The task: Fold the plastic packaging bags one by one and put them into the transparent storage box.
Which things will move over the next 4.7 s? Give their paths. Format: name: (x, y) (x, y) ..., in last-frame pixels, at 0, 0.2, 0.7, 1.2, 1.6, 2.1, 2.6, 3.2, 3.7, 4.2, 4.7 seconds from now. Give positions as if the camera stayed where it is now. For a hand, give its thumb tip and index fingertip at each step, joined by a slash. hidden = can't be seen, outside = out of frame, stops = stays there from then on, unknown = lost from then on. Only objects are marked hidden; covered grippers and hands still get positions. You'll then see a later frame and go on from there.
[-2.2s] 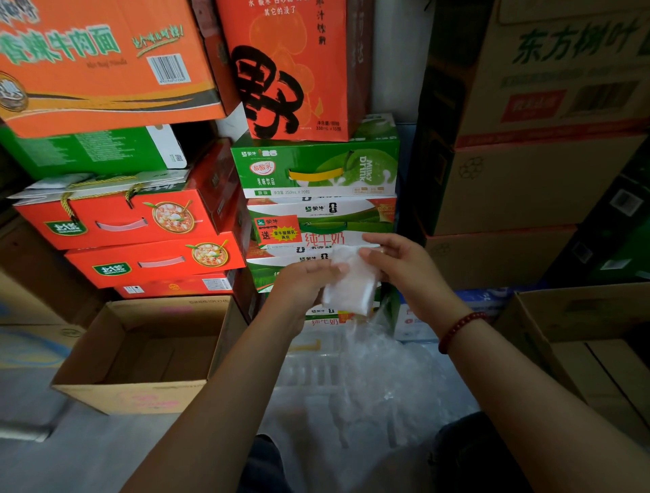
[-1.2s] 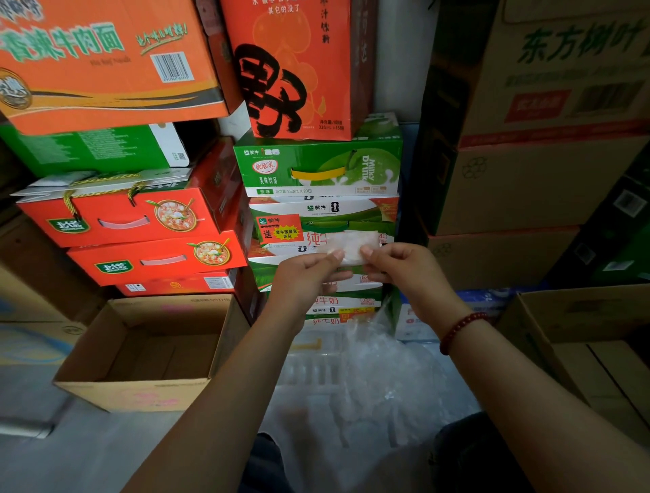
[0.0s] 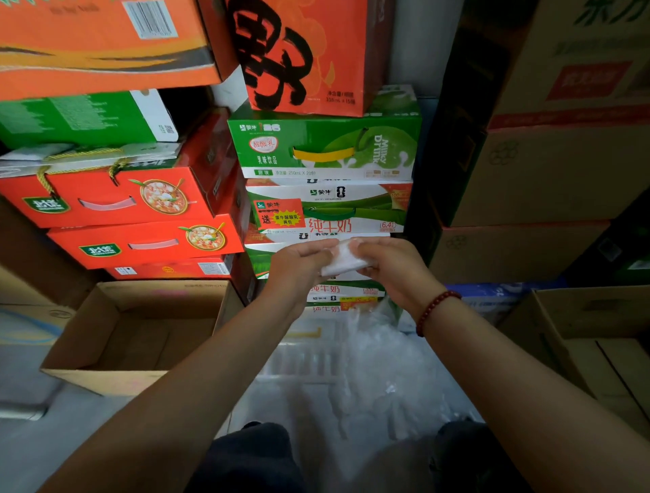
small folded translucent plastic bag: (343, 258) (339, 274) (336, 326) (336, 360) (333, 359) (337, 361) (337, 361) (331, 359) stops
clear plastic bag with handles: hidden hidden hidden hidden hidden hidden hidden (360, 346) (374, 346) (359, 296) (387, 309)
left hand: (330, 255)/(337, 245) (325, 273)/(330, 264) (326, 327)/(326, 320) (325, 363)/(324, 361) (337, 361)/(333, 356) (338, 364)/(337, 361) (348, 371)/(336, 359) (351, 360)/(343, 353) (357, 335)/(355, 340) (343, 267)/(348, 273) (341, 234)/(349, 257)
right hand: (353, 249)/(351, 247) (345, 265)/(344, 262) (339, 319)/(338, 316) (333, 343)/(332, 344) (327, 347)/(329, 344) (337, 350)/(335, 352) (337, 350)/(336, 355) (357, 346)/(356, 342) (387, 320)/(388, 323) (378, 275)/(379, 268) (415, 237)/(417, 267)

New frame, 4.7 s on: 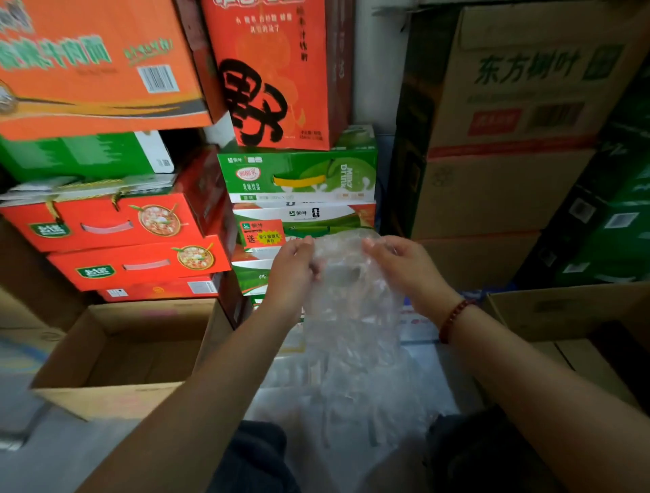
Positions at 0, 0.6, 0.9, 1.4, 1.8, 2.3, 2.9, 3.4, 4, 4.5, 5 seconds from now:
clear plastic bag with handles: (347, 297) (347, 298) (339, 292) (342, 288) (364, 285) (363, 291) (354, 294) (351, 305) (355, 287) (337, 283) (353, 315)
left hand: (310, 240)/(316, 257) (341, 243)/(353, 258) (327, 241)/(332, 246) (336, 232)/(356, 257) (351, 250)/(353, 241) (355, 264)/(356, 251) (349, 256)/(350, 255) (342, 248)/(346, 256) (322, 253)/(324, 267) (292, 232)/(303, 232) (328, 242)/(340, 250)
right hand: (365, 238)/(368, 261) (366, 246)/(360, 254) (370, 246)/(364, 252) (378, 238)/(369, 246) (371, 250)/(378, 245) (367, 245)/(370, 224) (367, 245)/(367, 249) (370, 244)/(366, 252) (397, 230)/(393, 239) (385, 239)/(380, 235) (351, 258)/(351, 262)

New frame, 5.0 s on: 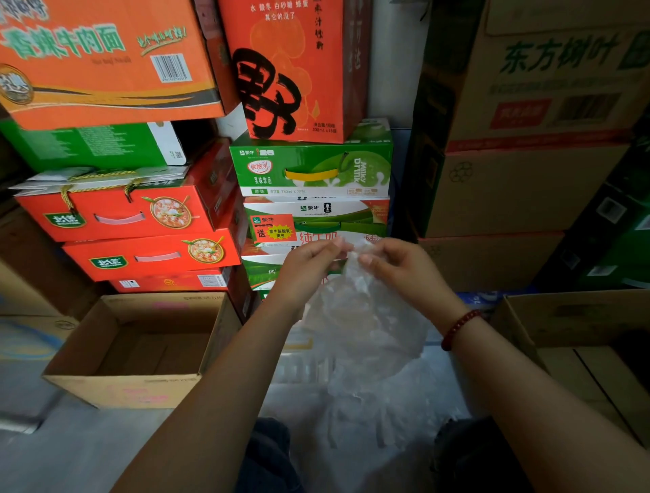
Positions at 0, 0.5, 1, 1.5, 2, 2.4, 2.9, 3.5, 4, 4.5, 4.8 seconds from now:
clear plastic bag with handles: (364, 313) (385, 279) (381, 277) (374, 273) (376, 269) (375, 295) (354, 309) (336, 283) (354, 279) (360, 284) (345, 275)
left hand: (340, 237)/(352, 245) (323, 241)/(332, 239) (315, 241)/(320, 242) (274, 241)/(278, 246) (273, 242)/(279, 246) (297, 243)/(301, 244) (340, 248)/(345, 259) (291, 227)/(306, 235) (310, 231)/(300, 218) (344, 252)/(346, 252) (319, 237)/(325, 245)
right hand: (363, 254)/(363, 258) (407, 225)/(402, 234) (405, 227)/(399, 236) (439, 223)/(428, 240) (441, 221)/(431, 233) (414, 222)/(402, 228) (372, 243)/(369, 249) (378, 258)/(379, 274) (402, 229)/(398, 234) (379, 237)/(367, 240) (395, 230)/(373, 241)

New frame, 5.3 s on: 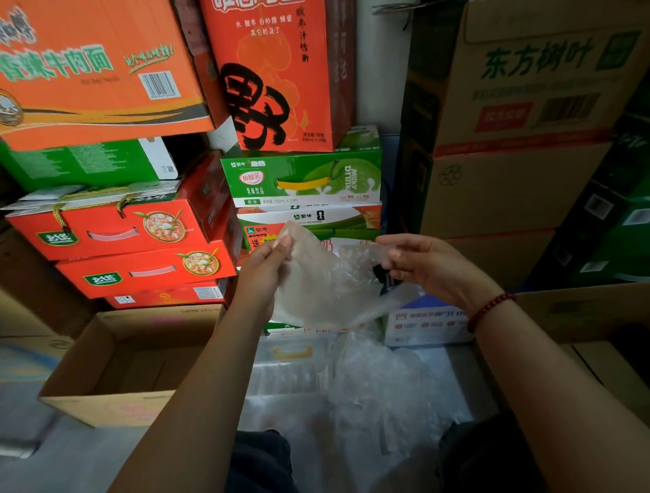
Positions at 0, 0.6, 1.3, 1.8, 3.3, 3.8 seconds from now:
clear plastic bag with handles: (331, 285) (318, 280) (315, 269) (327, 288) (365, 291) (353, 283)
left hand: (288, 238)/(295, 249) (246, 238)/(253, 245) (238, 238)/(249, 248) (269, 230)/(274, 239) (300, 253)/(312, 262) (303, 258)/(314, 260)
right hand: (390, 257)/(378, 243) (408, 253)/(406, 253) (424, 232)/(420, 235) (392, 240)/(389, 226) (388, 248)/(393, 262) (401, 240)/(389, 247)

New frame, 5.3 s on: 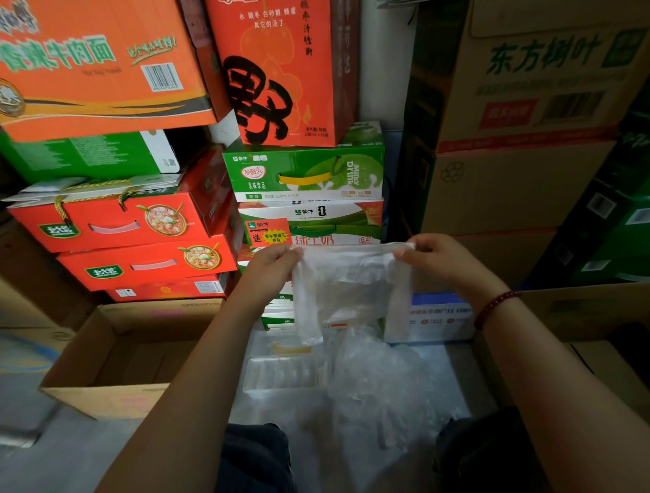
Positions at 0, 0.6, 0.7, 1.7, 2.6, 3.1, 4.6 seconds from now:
clear plastic bag with handles: (351, 285) (348, 276) (347, 274) (349, 315) (364, 273) (372, 255) (355, 254)
left hand: (300, 248)/(306, 266) (280, 234)/(290, 245) (279, 231)/(288, 239) (346, 275)/(335, 297) (335, 249)/(343, 260) (333, 257)/(350, 251) (341, 248)/(346, 234)
right hand: (394, 248)/(393, 258) (400, 227)/(397, 236) (401, 225)/(398, 233) (367, 243)/(370, 267) (350, 269)/(356, 268) (356, 260)/(361, 263) (370, 256)/(359, 228)

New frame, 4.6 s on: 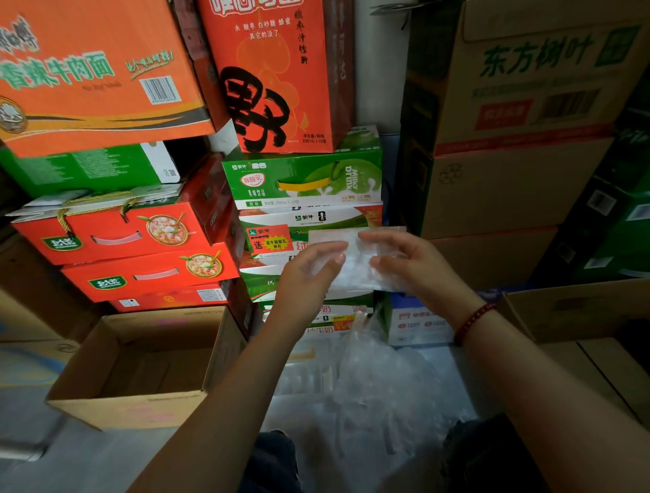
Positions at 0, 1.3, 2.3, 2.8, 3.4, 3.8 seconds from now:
clear plastic bag with handles: (355, 259) (363, 264) (347, 252) (343, 263) (346, 272) (352, 272)
left hand: (341, 254)/(346, 239) (342, 268)/(342, 277) (332, 248)/(319, 256) (324, 248)/(328, 246) (336, 252)/(340, 248) (328, 250)/(336, 246)
right hand: (370, 261)/(359, 233) (366, 261)/(365, 257) (370, 249)/(378, 263) (363, 253)/(370, 254) (362, 247)/(362, 254) (373, 241)/(369, 244)

